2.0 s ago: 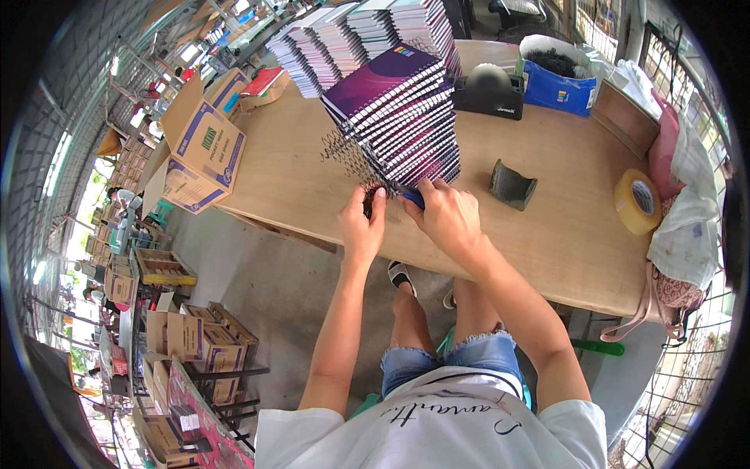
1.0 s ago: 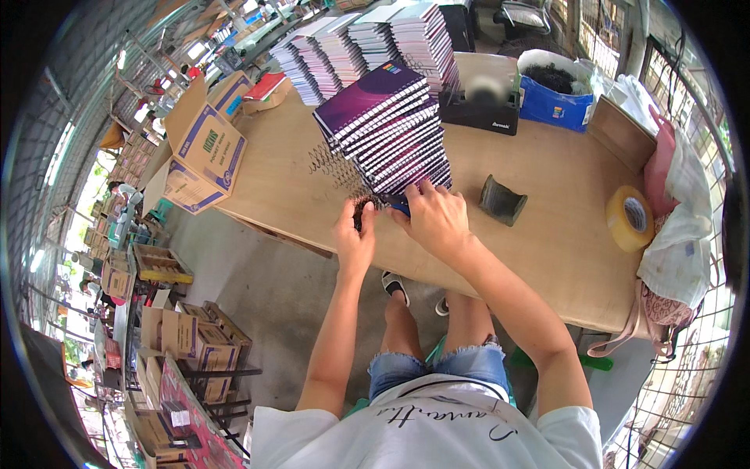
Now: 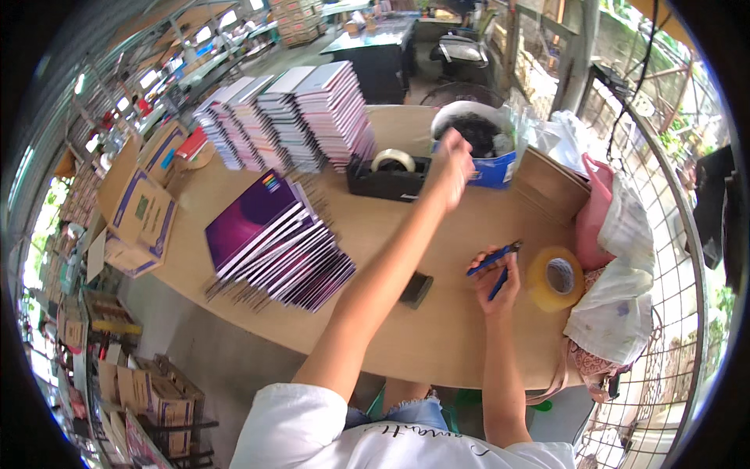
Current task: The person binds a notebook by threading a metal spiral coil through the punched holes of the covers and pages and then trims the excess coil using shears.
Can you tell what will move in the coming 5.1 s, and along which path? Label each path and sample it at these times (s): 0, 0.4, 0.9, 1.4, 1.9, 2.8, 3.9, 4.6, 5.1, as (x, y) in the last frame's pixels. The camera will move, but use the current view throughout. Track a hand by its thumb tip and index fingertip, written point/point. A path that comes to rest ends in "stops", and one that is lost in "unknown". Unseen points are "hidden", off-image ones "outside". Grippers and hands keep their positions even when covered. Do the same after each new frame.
blue-handled cutting pliers: (499, 263) (326, 308) (300, 309) (296, 305) (299, 304) (290, 303) (294, 299) (282, 296) (282, 293)
bunch of black coil offcuts: hidden hidden hidden (255, 301) (254, 300) (252, 298) (254, 297) (239, 294) (236, 298)
left hand: (463, 142)/(457, 135) (263, 320)/(240, 307) (265, 302)/(262, 294) (264, 301)/(261, 295) (262, 300)/(259, 293) (257, 299)/(257, 290) (257, 298)/(259, 290) (246, 290)/(246, 285) (243, 291)/(244, 289)
right hand: (515, 254)/(493, 250) (329, 315)/(339, 296) (297, 315)/(313, 294) (296, 315)/(310, 293) (296, 313)/(312, 287) (288, 313)/(309, 288) (292, 312)/(314, 291) (280, 309)/(301, 287) (282, 305)/(302, 281)

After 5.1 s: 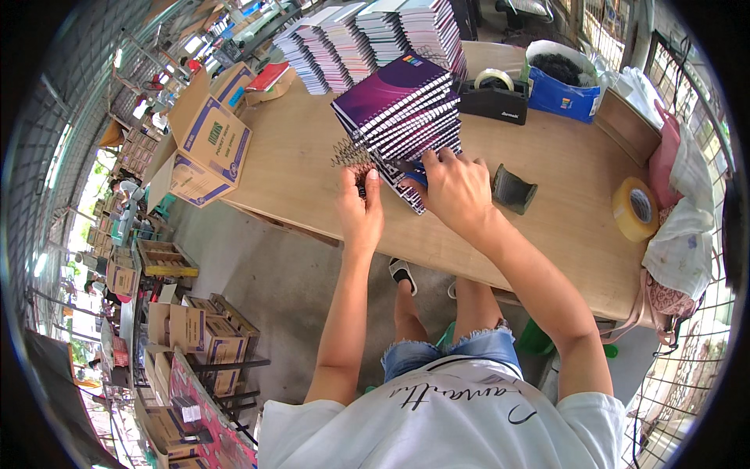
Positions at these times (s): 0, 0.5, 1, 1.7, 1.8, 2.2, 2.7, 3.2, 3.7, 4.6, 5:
blue-handled cutting pliers: (412, 175) (410, 172) (410, 169) (413, 167) (416, 162) (399, 168) (404, 169) (403, 158) (435, 166) (601, 185) (467, 55)
bunch of black coil offcuts: (361, 178) (358, 180) (352, 174) (351, 173) (344, 176) (343, 172) (347, 174) (342, 165) (349, 167) hidden hidden
left hand: (371, 169)/(370, 171) (370, 169)/(366, 169) (361, 164)/(364, 161) (359, 162)/(361, 161) (352, 165)/(356, 164) (355, 164)/(351, 163) (357, 165)/(356, 163) (352, 158)/(350, 153) (348, 163)/(354, 159) (534, 214)/(549, 167) (311, 82)/(361, 71)
right hand: (410, 187)/(434, 165) (407, 184)/(432, 162) (404, 180)/(434, 159) (410, 180)/(435, 162) (411, 177)/(437, 159) (392, 180)/(422, 153) (399, 181)/(427, 162) (396, 173)/(429, 147) (426, 179)/(455, 166) (607, 175)/(595, 173) (449, 46)/(448, 70)

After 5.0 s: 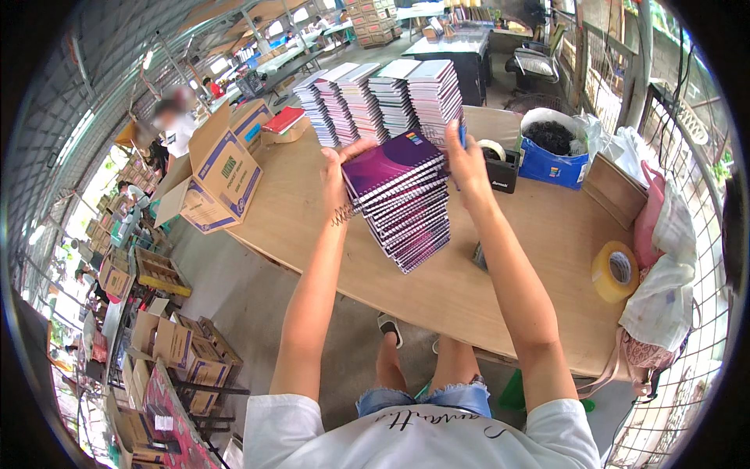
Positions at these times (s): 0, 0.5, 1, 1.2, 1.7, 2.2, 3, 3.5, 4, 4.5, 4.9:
blue-handled cutting pliers: (462, 131) (466, 150) (461, 229) (448, 249) (408, 222) (389, 230) (394, 218) (399, 218) (399, 216) (394, 215) (552, 246)
bunch of black coil offcuts: hidden hidden hidden hidden (345, 210) (345, 208) (347, 208) (347, 207) (343, 209) (343, 210) (438, 251)
left hand: (321, 148)/(367, 140) (323, 161)/(362, 146) (377, 210)/(370, 174) (372, 205)/(367, 168) (354, 208)/(351, 201) (353, 207)/(351, 199) (356, 207)/(354, 201) (356, 208)/(353, 203) (352, 208)/(349, 195) (352, 210)/(349, 195) (452, 245)/(454, 230)
right hand: (445, 123)/(444, 143) (449, 138)/(452, 148) (456, 245)/(465, 215) (447, 264)/(455, 236) (398, 246)/(421, 225) (382, 238)/(406, 214) (384, 229)/(411, 207) (389, 228)/(416, 207) (388, 231)/(414, 208) (380, 228)/(407, 209) (568, 247)/(541, 219)

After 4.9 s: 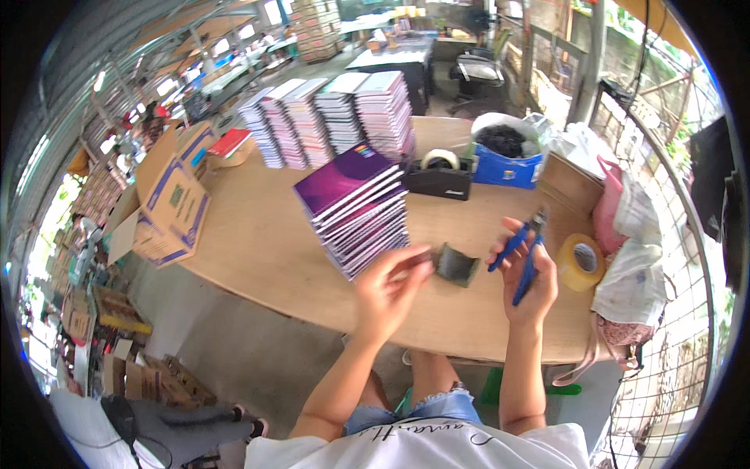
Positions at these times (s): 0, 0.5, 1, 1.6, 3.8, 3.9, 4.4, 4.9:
blue-handled cutting pliers: (524, 250) (560, 282) (363, 256) (359, 266) (360, 263) (359, 263) (354, 268) (364, 265)
left hand: (421, 261)/(421, 245) (509, 251)/(508, 171) (352, 212)/(354, 150) (355, 213)/(355, 153) (344, 230)/(351, 152) (344, 229)/(352, 151) (341, 235)/(350, 151) (341, 235)/(349, 152)
right hand: (541, 249)/(509, 224) (569, 284)/(558, 262) (357, 273)/(374, 240) (354, 246)/(349, 259) (354, 276)/(372, 251) (354, 276)/(372, 250) (351, 281)/(369, 262) (357, 277)/(375, 263)

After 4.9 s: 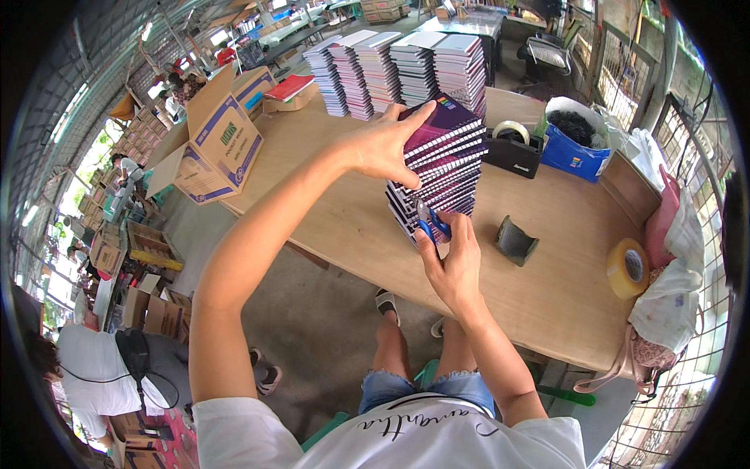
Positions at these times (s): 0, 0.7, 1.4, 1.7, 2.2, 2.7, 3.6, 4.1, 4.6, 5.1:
blue-handled cutting pliers: (429, 222) (423, 220) (421, 244) (418, 226) (429, 228) (423, 236) (428, 251) (426, 256) (423, 259) (426, 264)
right hand: (419, 232)/(440, 221) (421, 226)/(444, 214) (421, 234)/(419, 239) (415, 237)/(437, 219) (422, 237)/(442, 223) (420, 241)/(434, 230) (430, 237)/(424, 246) (426, 241)/(421, 250) (422, 249)/(423, 251) (425, 250)/(426, 251)

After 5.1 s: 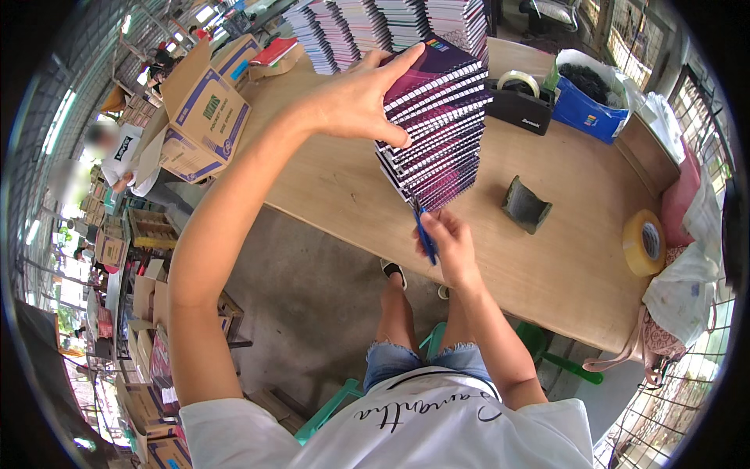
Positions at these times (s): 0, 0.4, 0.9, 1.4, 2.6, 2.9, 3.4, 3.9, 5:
blue-handled cutting pliers: (424, 232) (427, 219) (429, 220) (425, 226) (436, 227) (434, 227) (436, 230) (431, 228) (439, 227)
left hand: (395, 138)/(418, 45) (395, 138)/(419, 44) (394, 137)/(418, 45) (394, 137)/(419, 46) (394, 135)/(419, 46) (393, 134)/(420, 45) (400, 136)/(407, 39) (402, 136)/(404, 39) (398, 133)/(411, 37)
right hand: (422, 217)/(424, 217) (420, 225)/(435, 215) (426, 228)/(442, 213) (421, 234)/(437, 222) (430, 230)/(440, 223) (429, 232)/(440, 224) (432, 233)/(442, 229) (430, 237)/(443, 219) (434, 230)/(442, 226)

